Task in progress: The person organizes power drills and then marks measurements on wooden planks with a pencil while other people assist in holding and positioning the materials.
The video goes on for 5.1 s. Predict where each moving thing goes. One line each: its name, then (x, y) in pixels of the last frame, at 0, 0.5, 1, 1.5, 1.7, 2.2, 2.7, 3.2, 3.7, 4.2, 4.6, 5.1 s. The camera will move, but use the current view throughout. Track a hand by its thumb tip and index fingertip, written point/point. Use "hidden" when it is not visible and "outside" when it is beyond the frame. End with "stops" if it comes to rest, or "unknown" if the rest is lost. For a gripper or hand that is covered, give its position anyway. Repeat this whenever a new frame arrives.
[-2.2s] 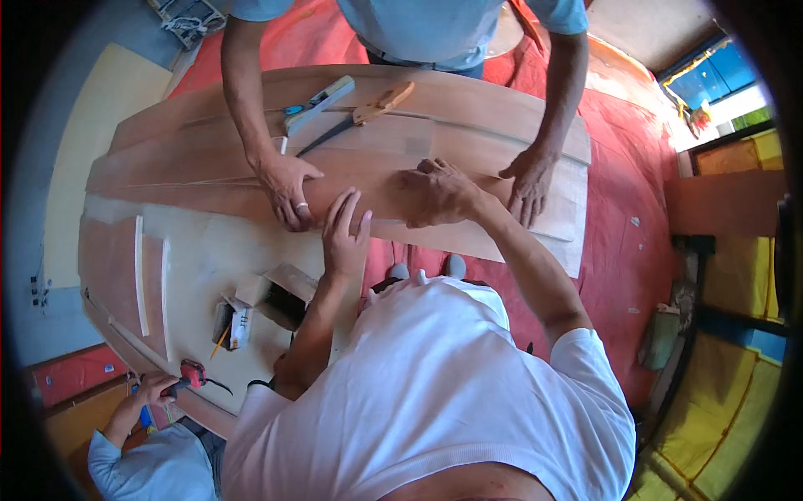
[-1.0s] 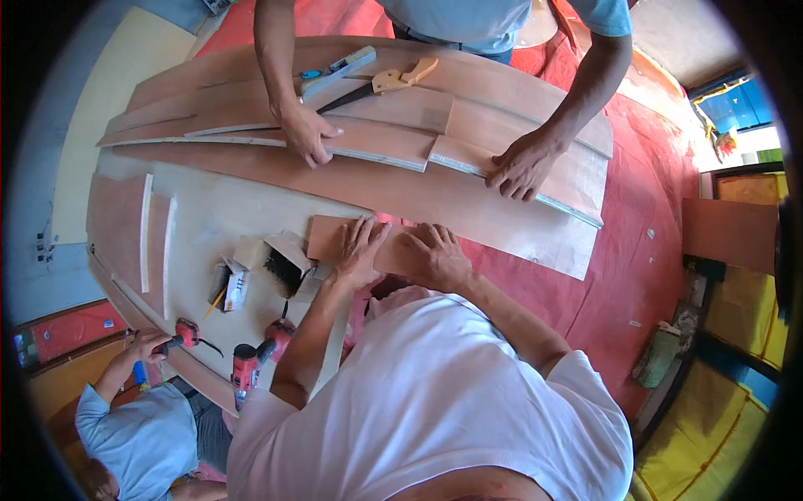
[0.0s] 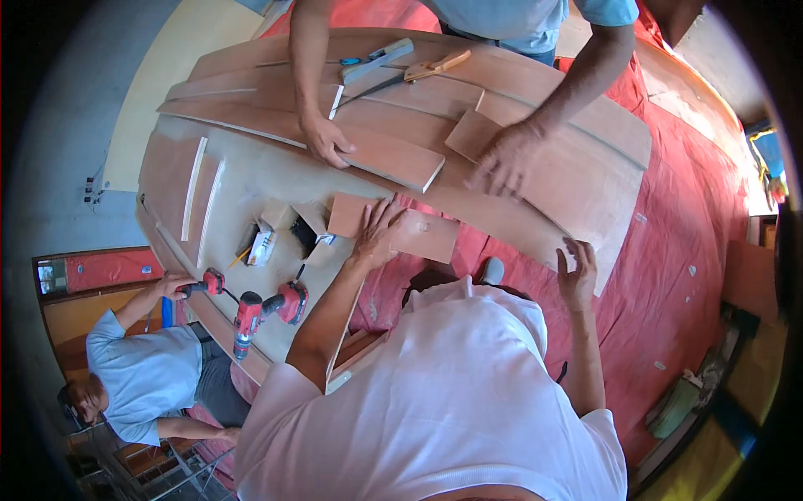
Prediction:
short rectangular plywood board: (394, 227) (395, 225) (395, 227) (394, 228) (397, 234) (393, 245) (398, 241) (398, 243) (401, 245) (407, 252) (410, 255) (409, 262)
right hand: (563, 250)/(567, 237) (567, 250)/(586, 215) (566, 245)/(587, 207) (591, 245)/(618, 213) (604, 250)/(631, 218) (596, 253)/(620, 220) (601, 251)/(629, 222) (585, 267)/(612, 227) (582, 258)/(605, 219) (591, 271)/(610, 229) (590, 271)/(606, 235) (591, 279)/(606, 244)

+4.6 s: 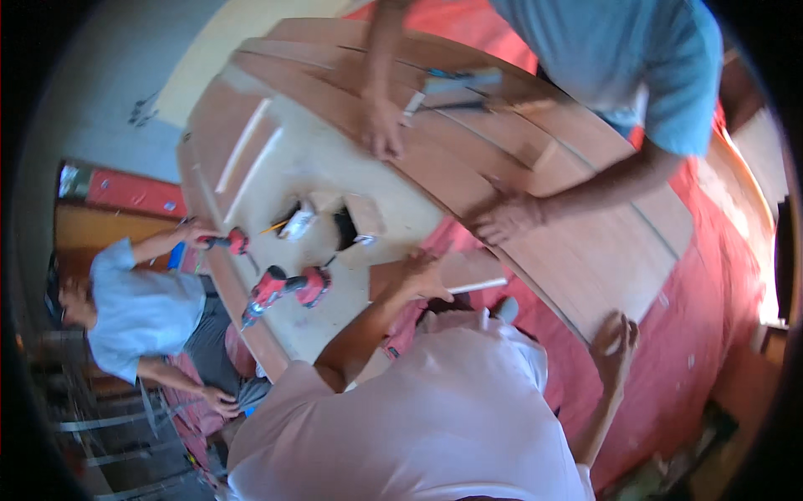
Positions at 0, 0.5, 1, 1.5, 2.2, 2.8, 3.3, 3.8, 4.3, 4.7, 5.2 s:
short rectangular plywood board: (437, 276) (433, 283) (421, 259) (437, 256) (463, 215) (489, 208) (491, 203) stops
left hand: (441, 297)/(443, 243) (447, 304)/(444, 245) (422, 285)/(444, 229) (433, 280)/(459, 225) (447, 227)/(487, 185) (455, 211)/(487, 170) (465, 228)/(482, 190) (467, 278)/(471, 249) (478, 244)/(478, 225) (455, 237)/(453, 229) (436, 193)/(427, 178)
right hand: (600, 335)/(624, 306) (598, 343)/(622, 314) (602, 330)/(629, 298) (599, 325)/(626, 294) (598, 327)/(628, 291) (596, 326)/(630, 291) (595, 327)/(630, 291) (595, 326)/(629, 290) (605, 348)/(579, 346) (561, 290)/(552, 300) (532, 256)/(549, 209)

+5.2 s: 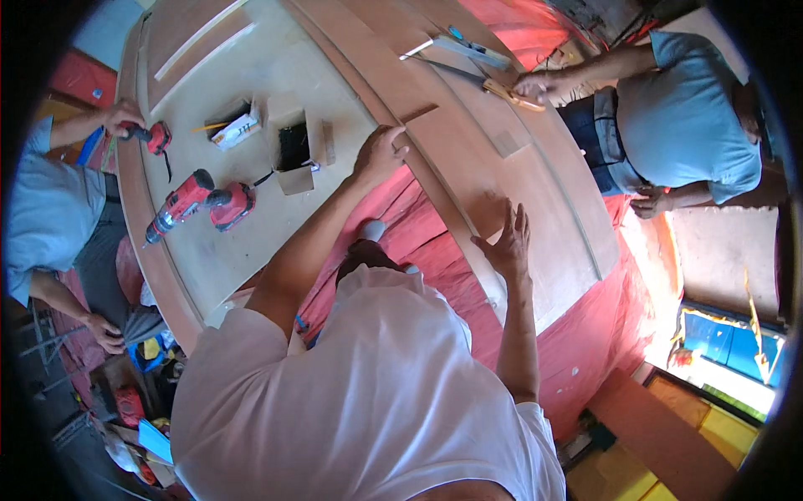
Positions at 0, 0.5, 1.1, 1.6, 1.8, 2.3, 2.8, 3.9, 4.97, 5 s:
short rectangular plywood board: (459, 173) (471, 177) (480, 201) (463, 199) (463, 199) (463, 199) (463, 199) (466, 200) (467, 193) (467, 193)
yellow pencil: (213, 127) (213, 127) (213, 127) (268, 137) (302, 144) (427, 184) (530, 288) (495, 157) (526, 234) (531, 237)
left hand: (406, 143)/(402, 126) (441, 118)/(431, 102) (423, 141)/(424, 123) (220, 121)/(221, 120) (217, 125)/(217, 127) (382, 174)/(398, 168) (421, 181)/(426, 156) (436, 191)/(440, 168) (367, 214)/(366, 195) (359, 213)/(357, 194)
right hand: (478, 236)/(511, 200) (523, 239)/(521, 222) (527, 255)/(525, 261) (483, 270)/(481, 266) (482, 267)/(480, 264) (437, 231)/(443, 203) (534, 284)/(535, 283) (481, 156)/(476, 156) (503, 219)/(503, 216) (505, 220)/(504, 217)

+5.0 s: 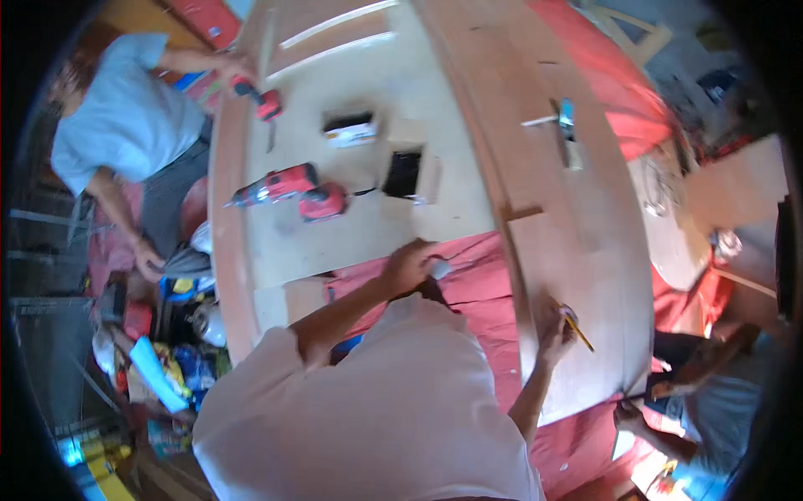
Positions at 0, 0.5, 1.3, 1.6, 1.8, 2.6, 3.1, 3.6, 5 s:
yellow pencil: (577, 329) (565, 322) (559, 336) (557, 340) (558, 341) (553, 343) (529, 364) (527, 365) (550, 351)
wedge-shaped plywood piece: (521, 83) (521, 83) (502, 72) (505, 71) (507, 67) (490, 92) stops
left hand: (434, 257)/(438, 239) (471, 217)/(474, 205) (519, 124)/(527, 90) (521, 119)/(535, 96) (521, 99)/(533, 86) (511, 184)/(519, 165) (507, 215)/(508, 201) (480, 233)/(484, 225) (501, 232)/(501, 211)
right hand: (560, 306)/(560, 302) (555, 304)/(555, 299) (560, 316)/(559, 311) (560, 319)/(558, 314) (560, 317)/(557, 313) (563, 326)/(561, 316) (545, 350)/(548, 344) (536, 349)/(543, 344) (545, 338)/(557, 333)

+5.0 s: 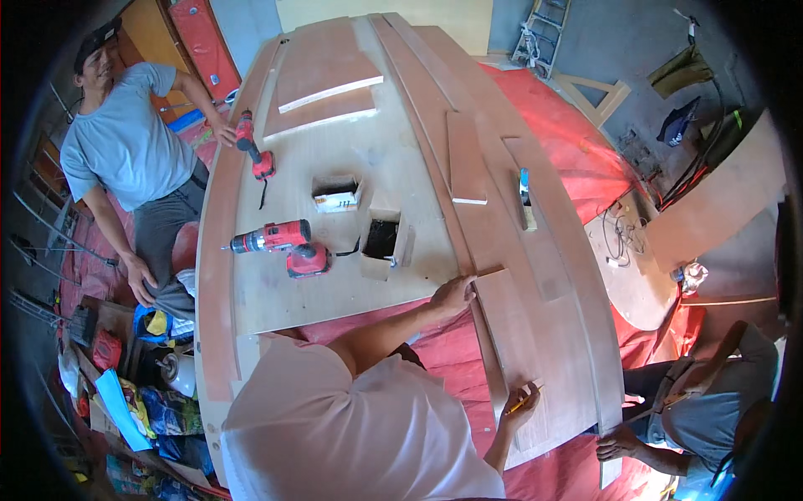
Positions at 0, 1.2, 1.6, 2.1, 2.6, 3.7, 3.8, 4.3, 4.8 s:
short rectangular plywood board: (504, 328) (504, 328) (504, 328) (504, 328) (505, 317) (505, 315) (498, 314) (493, 311) (496, 307)
yellow pencil: (523, 400) (521, 400) (514, 388) (511, 391) (523, 401) (490, 348) (488, 345) (508, 365) (510, 354)
left hand: (473, 293)/(473, 274) (482, 280)/(477, 265) (481, 264)/(476, 251) (476, 270)/(473, 255) (471, 299)/(495, 261) (462, 305)/(498, 288) (459, 318)/(491, 308) (468, 320)/(487, 322) (471, 316)/(485, 321)
right hand: (518, 386)/(528, 381) (519, 385)/(529, 383) (510, 373)/(522, 370) (507, 377)/(519, 375) (537, 375)/(536, 369) (486, 337)/(496, 332) (485, 335)/(495, 332) (510, 356)/(515, 348) (509, 342)/(515, 340)

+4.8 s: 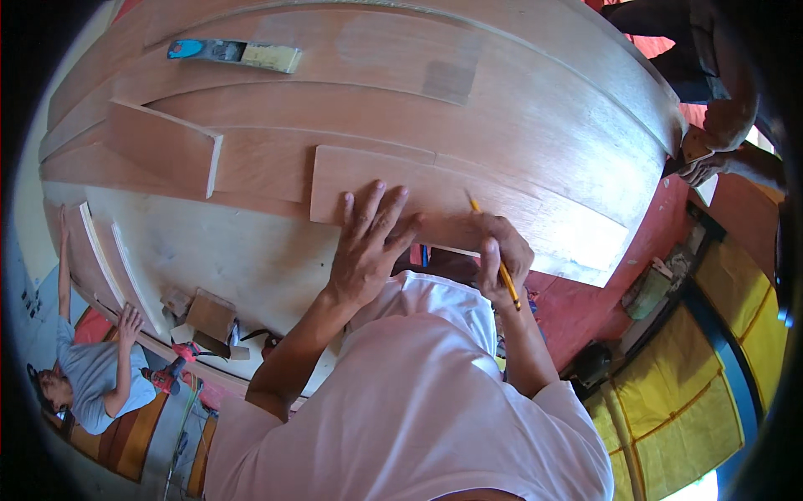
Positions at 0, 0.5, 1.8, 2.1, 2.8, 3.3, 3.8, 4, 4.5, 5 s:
short rectangular plywood board: (408, 198) (420, 202) (421, 202) (422, 203) (423, 204) (425, 204) (427, 201) (427, 198) (414, 205) (414, 205)
yellow pencil: (494, 252) (455, 234) (549, 194) (502, 185) (491, 175) (484, 178) (482, 178) (483, 176) (498, 182) (370, 159)
left hand: (400, 236)/(420, 217) (396, 236)/(404, 219) (415, 222)/(414, 189) (444, 172)/(451, 156) (423, 184)/(421, 157) (432, 168)/(438, 158) (424, 168)/(433, 158) (424, 166)/(434, 157) (435, 183)/(441, 173) (332, 138)/(345, 128)
right hand: (476, 233)/(481, 213) (441, 219)/(450, 206) (555, 182)/(546, 177) (530, 187)/(523, 177) (516, 186)/(516, 172) (512, 191)/(513, 174) (537, 202)/(537, 187) (537, 198)/(537, 185) (548, 185)/(551, 164) (381, 167)/(369, 122)

